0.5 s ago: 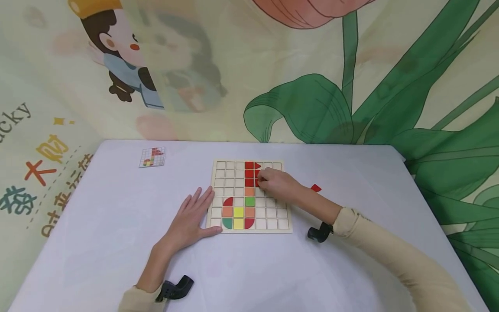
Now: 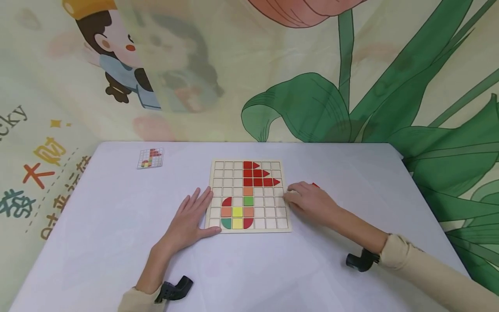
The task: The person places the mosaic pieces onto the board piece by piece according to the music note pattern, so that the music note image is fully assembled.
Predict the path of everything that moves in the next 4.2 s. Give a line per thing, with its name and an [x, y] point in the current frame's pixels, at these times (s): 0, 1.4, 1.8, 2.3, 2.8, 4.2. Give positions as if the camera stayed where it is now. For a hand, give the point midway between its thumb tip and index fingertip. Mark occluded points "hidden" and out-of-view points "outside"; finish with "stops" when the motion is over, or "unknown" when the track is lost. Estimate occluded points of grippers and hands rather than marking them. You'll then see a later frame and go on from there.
small red mosaic tile: [315, 185] [307, 183] [308, 183] [305, 181] [302, 180] hidden
right hand: [286, 200] [306, 188] [304, 187] [302, 186] [298, 181] unknown

